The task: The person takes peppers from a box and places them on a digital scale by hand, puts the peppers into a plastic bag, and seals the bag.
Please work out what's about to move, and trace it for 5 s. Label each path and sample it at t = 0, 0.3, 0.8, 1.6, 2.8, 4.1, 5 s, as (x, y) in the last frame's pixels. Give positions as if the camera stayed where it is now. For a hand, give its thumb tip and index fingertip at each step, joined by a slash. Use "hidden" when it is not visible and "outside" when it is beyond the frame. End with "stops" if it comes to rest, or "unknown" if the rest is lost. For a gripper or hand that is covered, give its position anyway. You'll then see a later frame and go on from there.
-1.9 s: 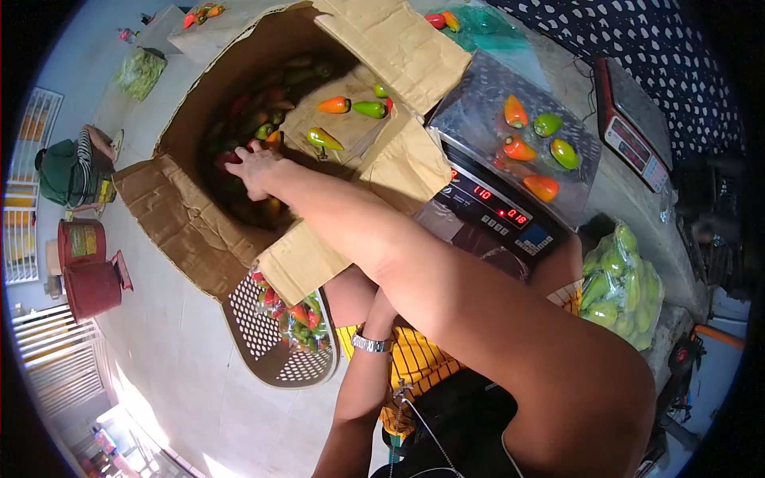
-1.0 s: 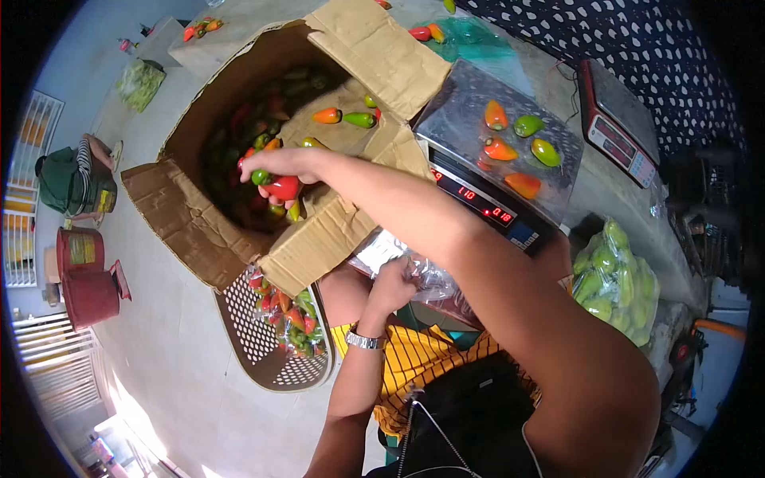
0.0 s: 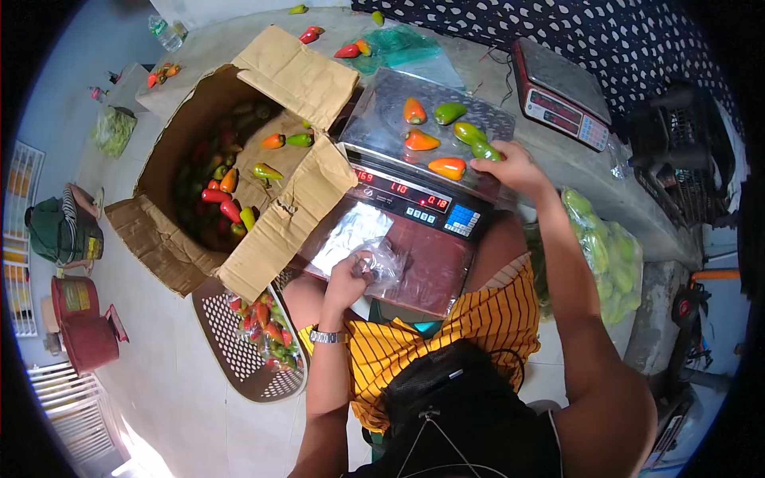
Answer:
clear plastic bag: (381, 265) (379, 265) (381, 264) (380, 266) (380, 265) (367, 270) (375, 266)
red pepper: (417, 159) (482, 151) (484, 157) (486, 159) (486, 159) (486, 159) (465, 233)
long green pepper: (485, 152) (466, 143) (459, 146) stops
orange pepper: (447, 167) (447, 167) (450, 166) (458, 203) (446, 142) (263, 195) hidden
orange pepper: (421, 141) (421, 141) (421, 141) (421, 141) (421, 139) (281, 198) (268, 193)
left hand: (369, 275)/(372, 257) (369, 276)/(369, 259) (369, 274)/(372, 257) (369, 275)/(371, 259) (370, 276)/(371, 260) (368, 274)/(366, 258) (358, 274)/(355, 253)
right hand: (474, 164)/(489, 149) (460, 154)/(478, 142) (466, 164)/(488, 137) (453, 217)/(461, 206) (433, 158)/(437, 130) (252, 175)/(250, 186) (449, 157)/(470, 123)

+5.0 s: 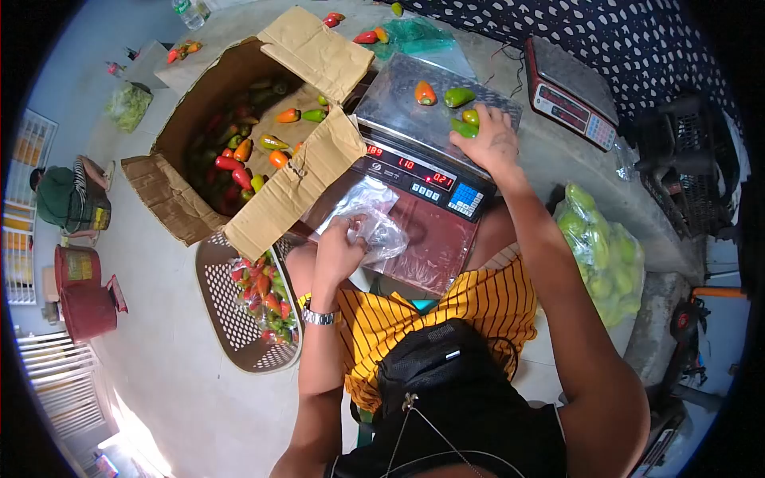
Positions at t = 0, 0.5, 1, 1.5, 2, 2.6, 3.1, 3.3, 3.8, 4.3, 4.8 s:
clear plastic bag: (378, 235) (396, 210) (414, 227) (417, 229) (416, 220) (426, 241) (424, 224) (419, 212) (426, 207) (433, 218) (446, 225)
red pepper: (466, 200) (446, 247) (451, 247) (427, 217) (412, 206) hidden hidden hidden hidden (438, 239) hidden
long green pepper: (464, 128) (420, 216) (423, 232) hidden hidden hidden hidden hidden hidden hidden hidden
yellow-green pepper: (471, 117) (444, 213) hidden hidden hidden hidden hidden hidden hidden hidden hidden
orange pepper with green patch: (426, 93) (426, 93) (426, 93) (426, 93) (421, 87) (433, 190) (426, 176) (429, 187) (445, 194) (468, 205) hidden
green pepper: (459, 97) (459, 97) (459, 97) (459, 97) (447, 144) (427, 217) (417, 215) hidden hidden hidden hidden
left hand: (361, 241)/(360, 221) (395, 221)/(385, 201) (417, 240)/(405, 202) (406, 224)/(401, 194) (402, 215)/(405, 178) (413, 230)/(404, 173) (417, 234)/(405, 175) (408, 213)/(397, 163) (414, 200)/(401, 170) (400, 177)/(370, 193) (446, 183)/(426, 180)
right hand: (456, 137)/(478, 107) (437, 205)/(408, 209) (427, 206)/(413, 210) (441, 191)/(430, 197) (405, 94)/(427, 76) (434, 164)/(411, 179) (412, 185)/(411, 176) (428, 202)/(422, 168) (436, 203)/(449, 183) (492, 174)/(508, 161) (466, 203)/(465, 122)

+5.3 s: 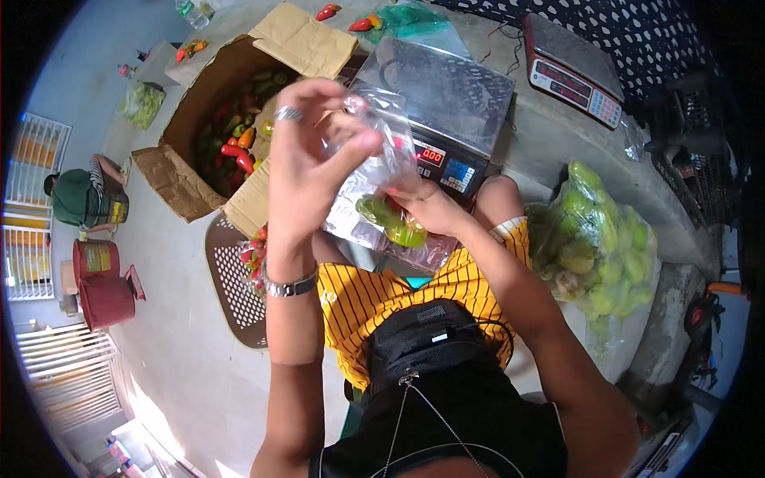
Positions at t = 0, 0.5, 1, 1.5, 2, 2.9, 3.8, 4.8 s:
clear plastic bag: (387, 185) (388, 181) (391, 196) (388, 217) (409, 229) (399, 274) (419, 241) (415, 229)
left hand: (374, 129)/(341, 92) (415, 241)/(381, 189) (415, 248)/(400, 202) (412, 239)/(407, 223) (414, 240)/(403, 240) (397, 248)/(393, 270) (403, 239)/(406, 238) (393, 208)/(391, 206)
right hand: (387, 199)/(378, 190) (393, 193)/(385, 179) (389, 201)/(378, 200) (385, 227)/(380, 219) (395, 174)/(391, 201) (487, 125)/(486, 123) (423, 144)/(429, 165) (398, 188)/(408, 210)

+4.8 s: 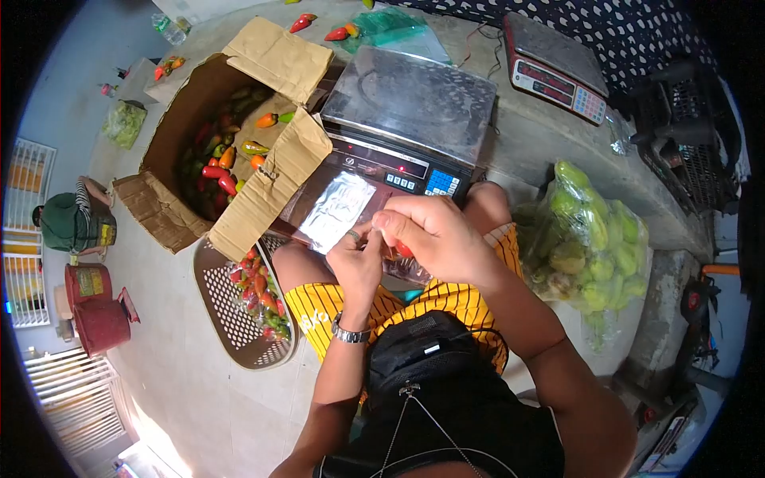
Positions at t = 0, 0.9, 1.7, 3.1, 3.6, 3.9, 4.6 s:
clear plastic bag: (400, 251) (359, 191) (466, 246) (379, 178) (381, 227) (450, 240) (384, 275)
red pepper: hidden (365, 184) (471, 266) hidden hidden (450, 257) (407, 279)
left hand: (378, 227)/(375, 225) (362, 208)/(359, 202) (444, 220)/(444, 214) (368, 173)/(368, 177) (370, 200)/(368, 200) (390, 217)/(388, 215) (396, 232)/(396, 228)
right hand: (380, 216)/(391, 236) (399, 252)/(403, 277) (421, 263)/(413, 272) (434, 199)/(432, 218) (443, 194)/(439, 215) (412, 233)/(397, 249) (433, 222)/(432, 240)

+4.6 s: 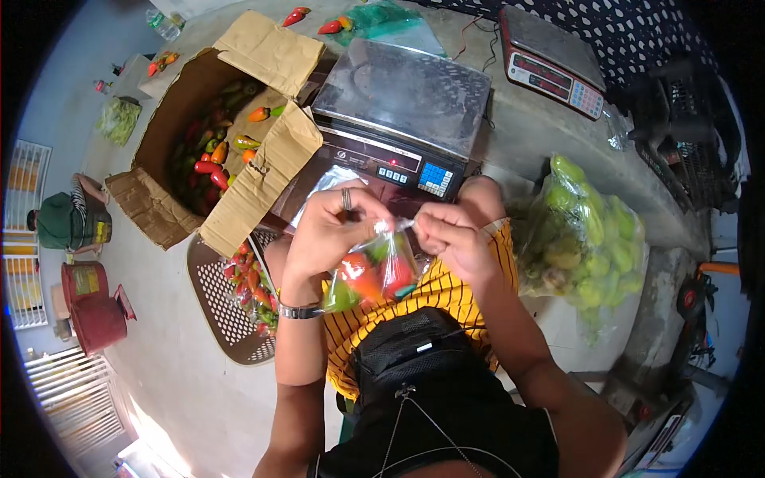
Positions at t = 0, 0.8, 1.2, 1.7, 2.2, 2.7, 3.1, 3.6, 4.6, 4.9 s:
clear plastic bag: (373, 270) (454, 279) (397, 236) (407, 247) (391, 241) (390, 243) (394, 246) (398, 254) (390, 255) (392, 257)
red pepper: (397, 275) (452, 281) hidden hidden hidden hidden hidden hidden (383, 260) (396, 260)
left hand: (385, 226)/(385, 222) (392, 253)/(399, 241) (393, 249)/(397, 236) (395, 243)/(399, 236) (381, 232)/(385, 230) (378, 224)/(381, 216) (384, 229)/(385, 221) (383, 234)/(382, 230) (374, 234)/(375, 230) (375, 237)/(374, 233)
right hand: (424, 216)/(422, 235) (449, 275)/(429, 247) (427, 252)/(421, 242) (417, 238)/(411, 234) (404, 229)/(404, 229) (394, 227)/(396, 222) (396, 222)/(397, 225) (395, 232)/(397, 225) (386, 235)/(386, 224) (387, 240)/(382, 228)

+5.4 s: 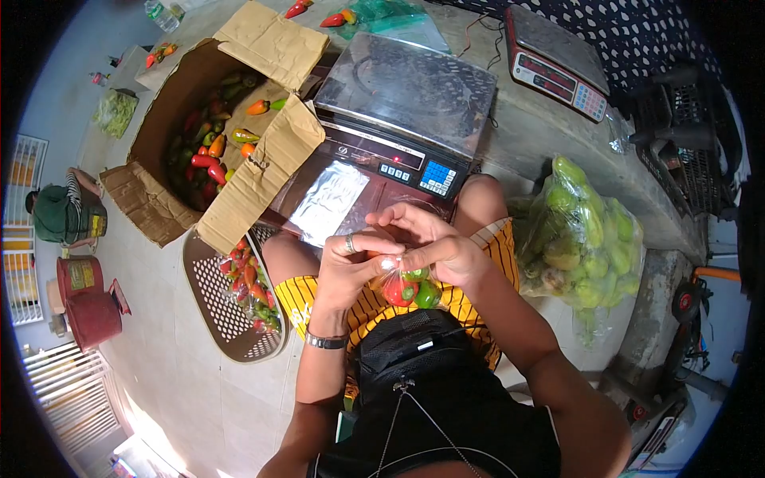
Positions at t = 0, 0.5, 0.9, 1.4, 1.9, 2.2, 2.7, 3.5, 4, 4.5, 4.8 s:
clear plastic bag: (406, 282) (404, 260) (407, 218) (409, 218) (409, 218) (410, 218) (409, 214) (388, 219) stops
red pepper: (399, 290) (396, 265) hidden hidden hidden hidden hidden hidden hidden hidden hidden
left hand: (397, 262)/(396, 251) (380, 237)/(380, 233) (383, 231)/(384, 226) (389, 235)/(389, 228) (386, 242)/(386, 233) (385, 240)/(387, 234) (393, 238)/(392, 234) (392, 234)/(393, 236) (388, 243)/(397, 241) (396, 242)/(397, 242) (401, 239)/(396, 238)
right hand: (402, 263)/(384, 223) (393, 234)/(399, 221) (398, 242)/(393, 223) (398, 242)/(396, 228) (399, 243)/(398, 231) (398, 240)/(399, 228) (403, 235)/(406, 225) (402, 238)/(402, 242) (400, 239)/(407, 239) (397, 235)/(410, 240) (399, 233)/(413, 240)

